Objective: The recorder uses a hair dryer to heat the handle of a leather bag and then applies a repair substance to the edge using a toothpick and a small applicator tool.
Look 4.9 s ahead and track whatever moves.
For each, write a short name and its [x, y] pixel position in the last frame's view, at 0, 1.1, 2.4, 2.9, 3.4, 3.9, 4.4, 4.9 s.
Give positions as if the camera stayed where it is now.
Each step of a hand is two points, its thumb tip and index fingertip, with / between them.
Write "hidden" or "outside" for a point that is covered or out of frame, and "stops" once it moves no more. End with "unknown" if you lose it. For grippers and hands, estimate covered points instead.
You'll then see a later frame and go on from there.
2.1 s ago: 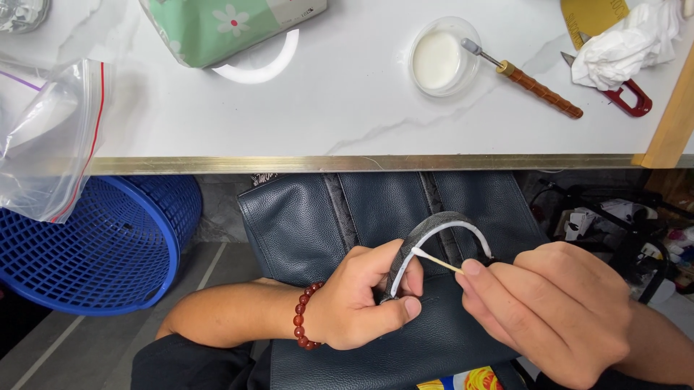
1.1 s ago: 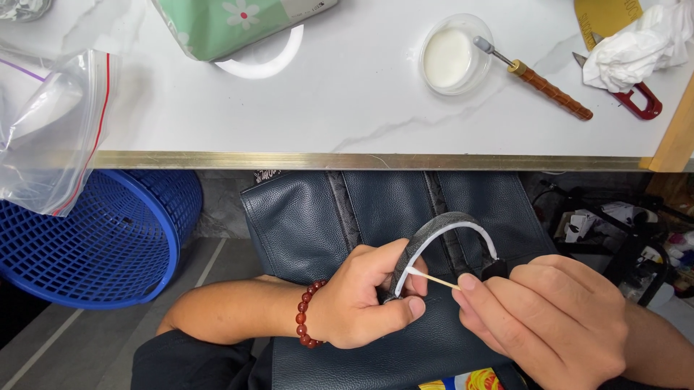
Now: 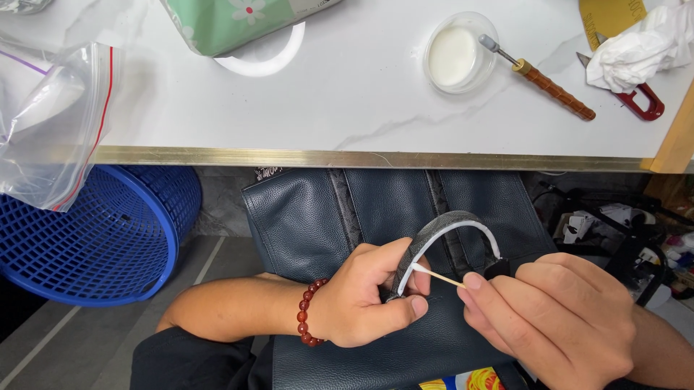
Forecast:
cotton swab: [439, 276] [430, 284] [440, 271] [433, 283] [439, 272] [438, 278] [432, 283] [429, 289]
right hand: [460, 296]/[471, 278] [456, 307]/[462, 285] [466, 288]/[475, 270] [462, 302]/[467, 283] [465, 293]/[472, 274] [463, 299]/[470, 280] [459, 301]/[467, 284] [459, 310]/[461, 289]

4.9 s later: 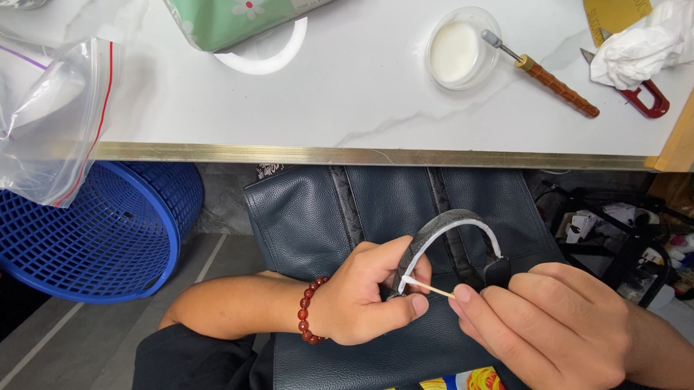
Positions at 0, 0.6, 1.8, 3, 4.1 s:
right hand: [460, 310]/[461, 289] [459, 311]/[464, 287] [460, 312]/[468, 293] [463, 309]/[468, 291] [470, 297]/[473, 278]

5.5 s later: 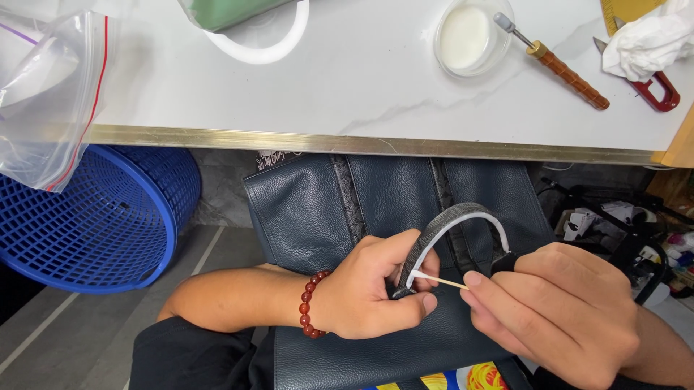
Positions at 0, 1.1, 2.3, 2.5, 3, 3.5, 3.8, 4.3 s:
cotton swab: [440, 280] [449, 268] [447, 271] [451, 274] [462, 260] [453, 262] [457, 258] [465, 250]
right hand: [470, 292]/[476, 273] [474, 283]/[482, 263] [473, 287]/[482, 268] [476, 289]/[485, 270] [488, 276]/[497, 261] [478, 281]/[486, 263] [482, 273]/[489, 260] [488, 267]/[496, 256]

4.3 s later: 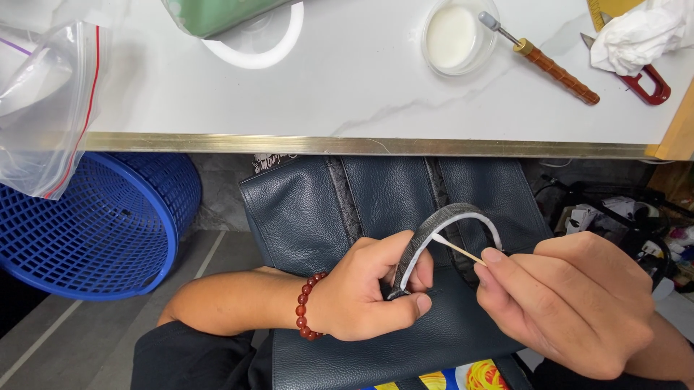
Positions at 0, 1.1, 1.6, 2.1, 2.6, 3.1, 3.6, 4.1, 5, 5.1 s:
cotton swab: [459, 249] [448, 255] [442, 264] [437, 272] [436, 273] [440, 271] stops
right hand: [482, 266]/[490, 254] [472, 268]/[479, 256] [467, 282]/[472, 265] [466, 288]/[470, 270] [467, 287]/[471, 269] [467, 285]/[474, 271] stops

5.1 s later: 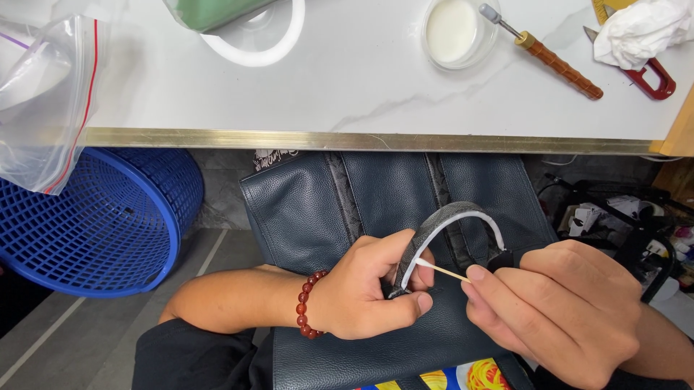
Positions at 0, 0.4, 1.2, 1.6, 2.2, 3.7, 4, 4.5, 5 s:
cotton swab: [442, 270] [452, 258] [447, 267] [446, 272] [448, 273] [451, 274] stops
right hand: [472, 284]/[478, 271] [486, 284]/[491, 266] [483, 282]/[485, 262] [485, 286]/[483, 270] [483, 293]/[484, 279] [485, 283]/[487, 273] [489, 279]/[490, 269] [484, 286]/[484, 277] [484, 286]/[492, 272]

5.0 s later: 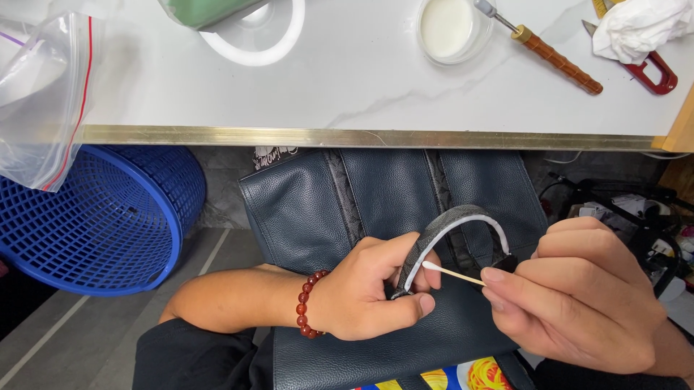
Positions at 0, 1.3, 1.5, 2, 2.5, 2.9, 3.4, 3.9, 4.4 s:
right hand: [484, 285]/[491, 271] [483, 281]/[488, 270] [483, 283]/[487, 273] [487, 287]/[489, 277] [479, 287]/[484, 277] [483, 280]/[488, 269] [474, 289]/[479, 276] [469, 292]/[476, 282] [475, 287]/[481, 278]

